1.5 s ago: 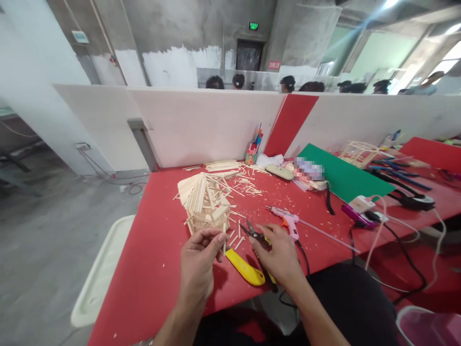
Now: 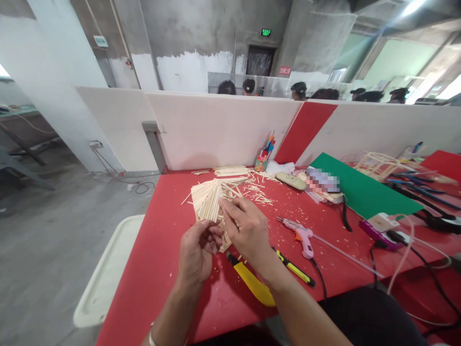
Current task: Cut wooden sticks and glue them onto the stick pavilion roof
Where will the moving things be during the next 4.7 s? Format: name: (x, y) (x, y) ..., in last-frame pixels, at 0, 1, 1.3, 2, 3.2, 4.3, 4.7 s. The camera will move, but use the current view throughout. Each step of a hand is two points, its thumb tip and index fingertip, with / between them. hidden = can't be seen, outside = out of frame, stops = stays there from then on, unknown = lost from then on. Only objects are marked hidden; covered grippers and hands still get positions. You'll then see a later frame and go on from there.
pink hot glue gun: (301, 233) (301, 233) (301, 229) (248, 185) (240, 189) (253, 179) (252, 179)
left hand: (211, 220)/(218, 223) (221, 219)/(218, 221) (220, 220)/(218, 223) (217, 220)/(214, 228) (216, 224)/(212, 232) (218, 220)/(214, 230) (217, 220)/(213, 230)
right hand: (227, 211)/(218, 199) (242, 210)/(235, 199) (305, 239)/(312, 236) (256, 202)/(263, 185) (253, 202)/(251, 187) (262, 191)/(266, 180) (262, 191)/(265, 180)

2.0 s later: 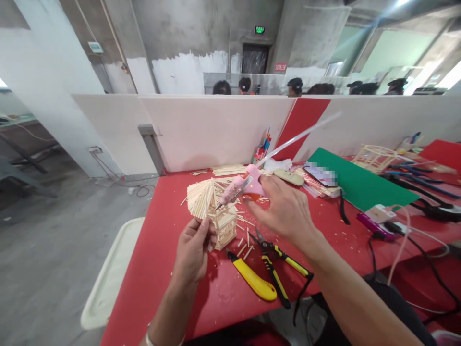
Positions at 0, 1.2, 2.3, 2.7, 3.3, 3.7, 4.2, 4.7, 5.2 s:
right hand: (250, 199)/(256, 182) (247, 200)/(245, 185) (256, 188)/(259, 177) (256, 189)/(259, 178) (254, 187)/(258, 176) (254, 188)/(257, 177) (252, 191)/(256, 182) (251, 193)/(255, 184) (253, 192)/(259, 180)

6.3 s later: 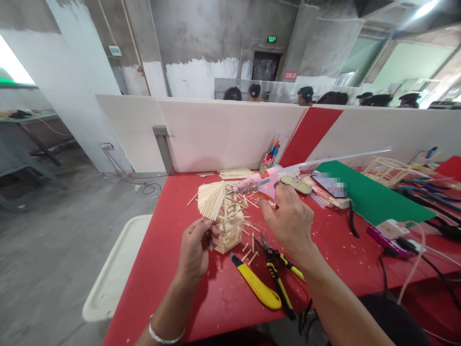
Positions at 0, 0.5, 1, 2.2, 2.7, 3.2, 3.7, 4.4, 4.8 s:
pink hot glue gun: (262, 182) (313, 212) (316, 240) stops
short wooden stick: hidden hidden (251, 252) (251, 252) (251, 252) (253, 254) (256, 248) (225, 214) (222, 210)
left hand: (212, 220)/(219, 224) (216, 234)/(219, 238) (248, 264)/(249, 272) (245, 255)/(244, 262) (244, 258)/(243, 264) (246, 256)/(248, 263) (258, 255)/(256, 265) (227, 220)/(225, 228) (222, 218)/(222, 226)
right hand: (264, 196)/(272, 185) (303, 227)/(316, 220) (324, 252)/(328, 244) (251, 243)/(249, 244) (262, 230)/(260, 232) (264, 252)/(262, 257) (258, 246)/(255, 255) (233, 214)/(228, 210) (228, 209)/(226, 197)

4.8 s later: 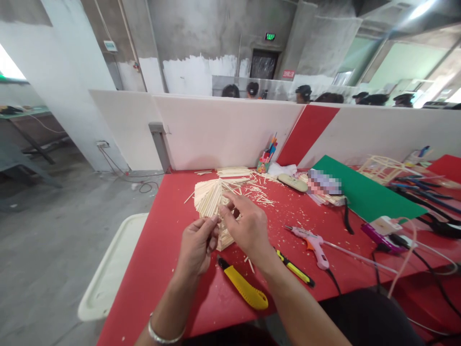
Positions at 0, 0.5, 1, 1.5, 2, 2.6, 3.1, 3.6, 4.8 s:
yellow and black cutting pliers: (286, 262) (286, 262) (286, 262) (286, 262) (286, 262) (280, 259) (287, 277) (280, 271) (275, 268)
short wooden stick: (218, 208) (217, 208) (217, 208) (222, 222) (262, 253) (266, 255) (267, 245) (263, 242) (268, 247)
left hand: (218, 215)/(218, 224) (207, 214)/(218, 220) (217, 216)/(219, 221) (226, 228)/(223, 236) (267, 260)/(265, 262) (272, 256)/(268, 253) (266, 244)/(271, 243) (260, 243)/(267, 245) (272, 249)/(271, 246)
right hand: (224, 206)/(222, 194) (222, 207)/(220, 198) (222, 206)/(221, 198) (230, 214)/(227, 206) (275, 256)/(271, 245) (291, 285)/(287, 253) (303, 319)/(282, 265) (293, 298)/(279, 259) (284, 295)/(282, 255)

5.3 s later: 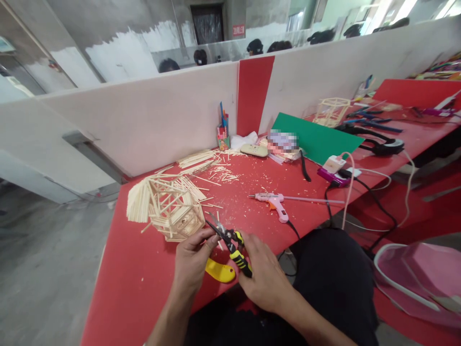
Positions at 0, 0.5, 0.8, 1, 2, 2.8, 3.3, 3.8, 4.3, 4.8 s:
yellow and black cutting pliers: (233, 247) (234, 249) (237, 246) (239, 242) (232, 250) (241, 231) stops
pink hot glue gun: (274, 202) (274, 202) (274, 202) (274, 202) (274, 202) (273, 202) (271, 196) (207, 168) (191, 186) (190, 187)
short wooden stick: (217, 234) (219, 233) (220, 233) (218, 233) (214, 233) (198, 231) (153, 235) (148, 233) (149, 237) (148, 237)
left hand: (220, 237)/(219, 232) (219, 238)/(217, 230) (222, 238)/(219, 231) (220, 236)/(216, 229) (215, 237)/(214, 232) (204, 238)/(200, 237) (155, 244)/(156, 244) (148, 244)/(152, 241) stops
right hand: (242, 268)/(238, 233) (241, 270)/(234, 237) (242, 267)/(233, 242) (243, 264)/(237, 234) (242, 272)/(230, 240) (273, 213)/(279, 204) (269, 207)/(272, 201) (190, 196)/(209, 189) (186, 202)/(189, 187) (184, 202)/(188, 188)

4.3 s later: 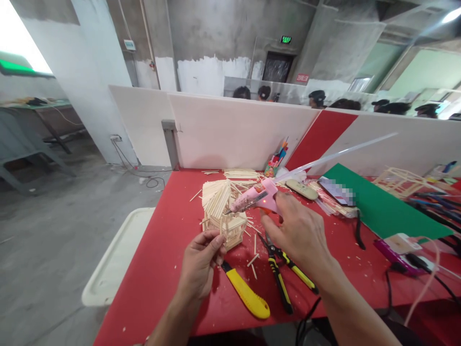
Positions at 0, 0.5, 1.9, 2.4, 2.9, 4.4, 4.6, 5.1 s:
pink hot glue gun: (258, 196) (256, 197) (264, 188) stops
short wooden stick: (221, 226) (220, 226) (225, 210) stops
left hand: (224, 236)/(219, 234) (224, 235)/(218, 233) (229, 219)/(220, 220) (228, 215)/(223, 217) (225, 215)/(220, 219) (223, 223)/(219, 220) (224, 225)/(219, 225) (225, 223)/(219, 227)
right hand: (267, 210)/(271, 198) (266, 210)/(268, 198) (272, 202)/(274, 195) (276, 201)/(279, 193) (273, 204)/(276, 196) stops

